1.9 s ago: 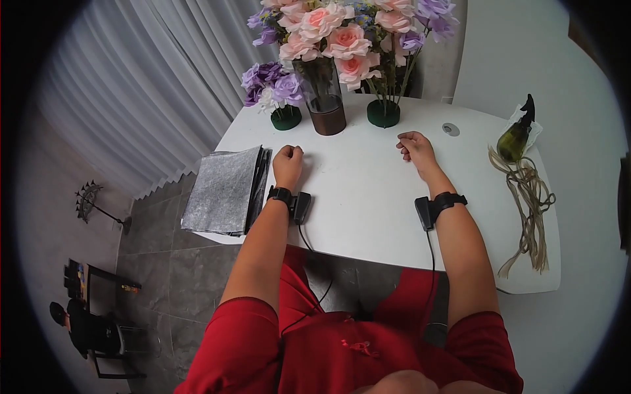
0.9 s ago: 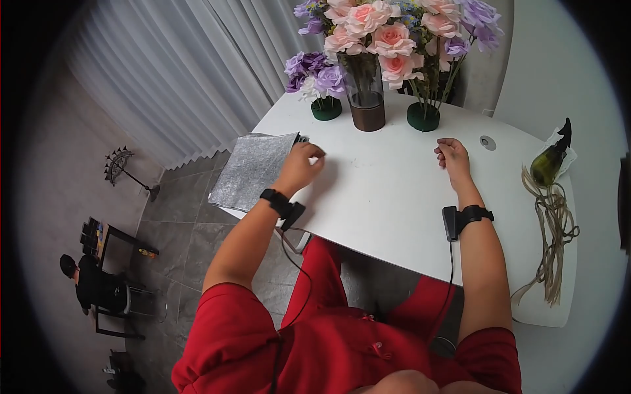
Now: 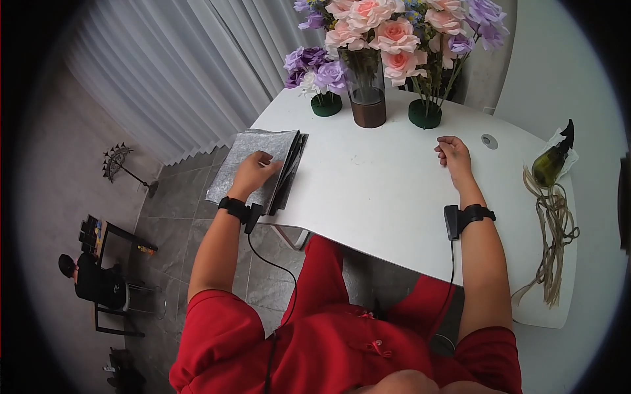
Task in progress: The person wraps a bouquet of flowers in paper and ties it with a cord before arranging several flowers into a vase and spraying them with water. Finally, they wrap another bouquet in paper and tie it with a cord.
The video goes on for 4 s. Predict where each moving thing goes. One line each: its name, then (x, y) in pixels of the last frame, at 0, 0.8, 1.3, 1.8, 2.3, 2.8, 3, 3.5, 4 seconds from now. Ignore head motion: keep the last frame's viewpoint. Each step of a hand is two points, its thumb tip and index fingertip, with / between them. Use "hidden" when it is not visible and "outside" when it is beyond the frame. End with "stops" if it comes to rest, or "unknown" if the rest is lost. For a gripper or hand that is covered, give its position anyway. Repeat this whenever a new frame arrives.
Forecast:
silver-grey wrapping paper sheet: (252, 167) (290, 163) (361, 214) (380, 210) (395, 206) stops
left hand: (278, 164)/(268, 159) (284, 167)/(285, 165) (354, 219)/(364, 187) unknown
right hand: (442, 144)/(437, 141) (441, 143)/(438, 140) (442, 143)/(438, 140) (450, 138)/(447, 135) (473, 137)/(469, 135) (472, 139)/(468, 136) (472, 140)/(469, 138) (475, 144)/(472, 141) (486, 149)/(483, 147)

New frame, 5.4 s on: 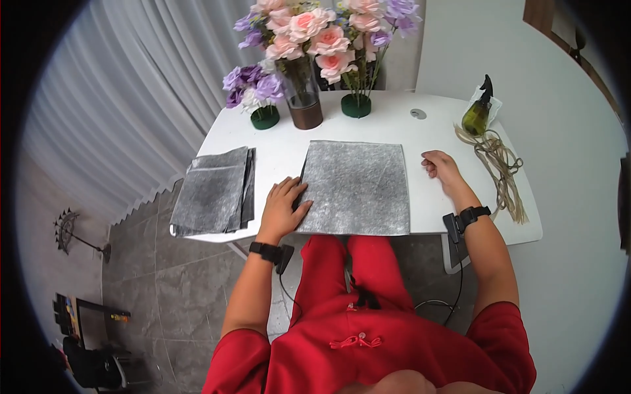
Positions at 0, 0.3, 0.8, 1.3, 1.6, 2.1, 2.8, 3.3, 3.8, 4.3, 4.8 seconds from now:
silver-grey wrapping paper sheet: (355, 186) (355, 186) (355, 186) (355, 186) (355, 186) (355, 186) (355, 186) (355, 186) (355, 186) (371, 187) (362, 187)
left hand: (309, 203)/(305, 185) (309, 202)/(306, 184) (310, 199)/(310, 182) (310, 200)/(310, 183) (308, 202)/(306, 184) (305, 203)/(302, 187) (306, 203)/(303, 187) (306, 203)/(304, 188) (306, 198)/(302, 185) (348, 162)/(350, 143) (336, 151)/(340, 144)
right hand: (428, 153)/(423, 156) (425, 127)/(415, 130) (418, 126)/(408, 130) (414, 128)/(408, 132) (413, 134)/(408, 137) (438, 166)/(433, 168) (427, 177)/(424, 180) (427, 176)/(424, 178) (428, 178)/(425, 180) (403, 140)/(403, 142) (369, 98)/(370, 98)

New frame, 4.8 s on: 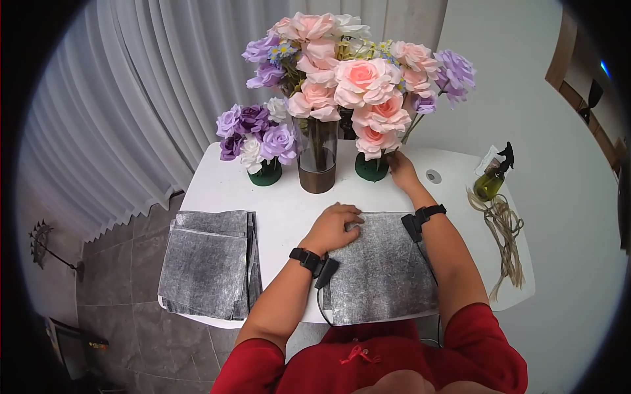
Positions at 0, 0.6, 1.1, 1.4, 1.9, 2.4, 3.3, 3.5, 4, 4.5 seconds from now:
round green holder with mixed flowers: (372, 165) (372, 165) (372, 165) (372, 165) (372, 165) (372, 165) (389, 180) (389, 180) (388, 181) (394, 185)
lavender rose stem: (444, 88) (472, 123) (462, 113) (464, 109) (477, 116) (474, 116) (432, 108) (404, 117) (412, 117) (382, 117)
pink rose stem: (378, 112) (378, 112) (378, 112) (378, 112) (378, 112) (378, 112) (365, 118) (350, 120) (354, 122) (335, 126)
right hand: (388, 159)/(388, 157) (403, 177)/(401, 176) (403, 178)/(403, 178) (406, 177)/(406, 176) (406, 177)/(406, 176) (403, 179)/(404, 177) (398, 183)/(404, 184) (395, 185)/(404, 185) (395, 185)/(402, 185) (398, 196)/(404, 191)

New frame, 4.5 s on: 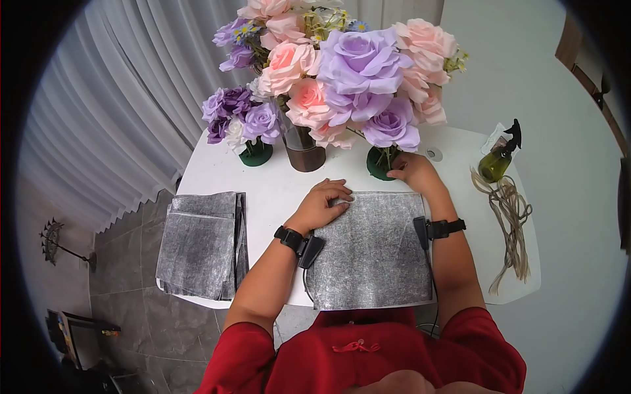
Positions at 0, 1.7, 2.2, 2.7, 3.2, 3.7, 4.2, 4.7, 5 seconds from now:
round green holder with mixed flowers: (385, 162) (391, 171) (391, 170) (391, 170) (392, 170) (416, 167) stops
lavender rose stem: (367, 89) (338, 95) (343, 91) (343, 91) (344, 91) (384, 86) (402, 81) stops
pink rose stem: (309, 100) (294, 111) (297, 107) (297, 107) (295, 107) (337, 108) (355, 97) (355, 97) (337, 118)
right hand: (390, 174)/(397, 169) (403, 160)/(403, 154) (417, 142)/(416, 134) (411, 153)/(410, 148) (405, 161)/(405, 151) (426, 160)/(424, 150) (453, 148)/(459, 139) (397, 151)/(398, 131) (406, 144)/(406, 133)

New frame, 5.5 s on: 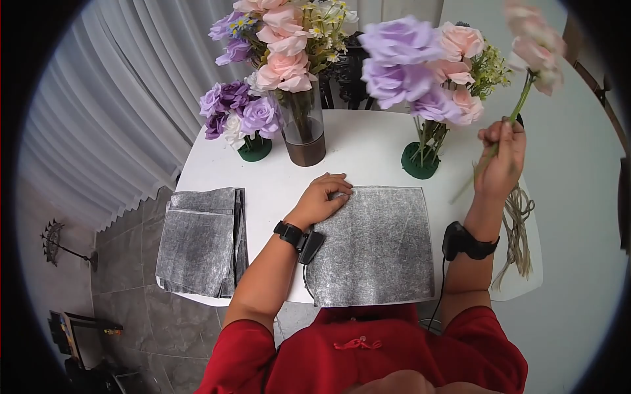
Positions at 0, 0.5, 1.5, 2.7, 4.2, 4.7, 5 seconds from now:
pink rose stem: (529, 64) (450, 168) (457, 175) (526, 112) (514, 78) (515, 84) (519, 100)
right hand: (503, 123)/(499, 117) (451, 137)/(446, 132) (452, 146)/(448, 145) (464, 143)/(474, 132) (449, 142)/(450, 133) (439, 149)/(440, 132) (435, 170)/(432, 149)

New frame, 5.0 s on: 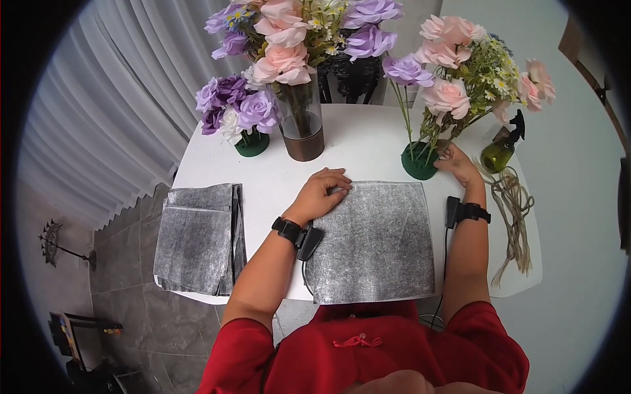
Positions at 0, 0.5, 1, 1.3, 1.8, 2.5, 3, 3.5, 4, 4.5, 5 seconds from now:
round green holder with mixed flowers: (420, 160) (420, 160) (412, 161) (414, 161) (397, 169) (419, 158) (407, 135) (398, 162) stops
lavender rose stem: (384, 49) (384, 49) (386, 54) (418, 46) (358, 62) (313, 70) (305, 83) (432, 54) (455, 55) (457, 60) (448, 62)
pink rose stem: (521, 96) (522, 95) (528, 95) (526, 96) (512, 82) (495, 73) (487, 69) (392, 3) (405, 5) stops
right hand: (436, 164)/(432, 143) (439, 162)/(444, 159) (408, 143)/(411, 137) (413, 140)/(415, 138) (392, 152)/(392, 148) (394, 152)/(399, 149) (397, 152)/(400, 149) (430, 130)/(431, 125) (430, 130)/(431, 128) (440, 130)/(440, 126) (432, 132)/(433, 128)

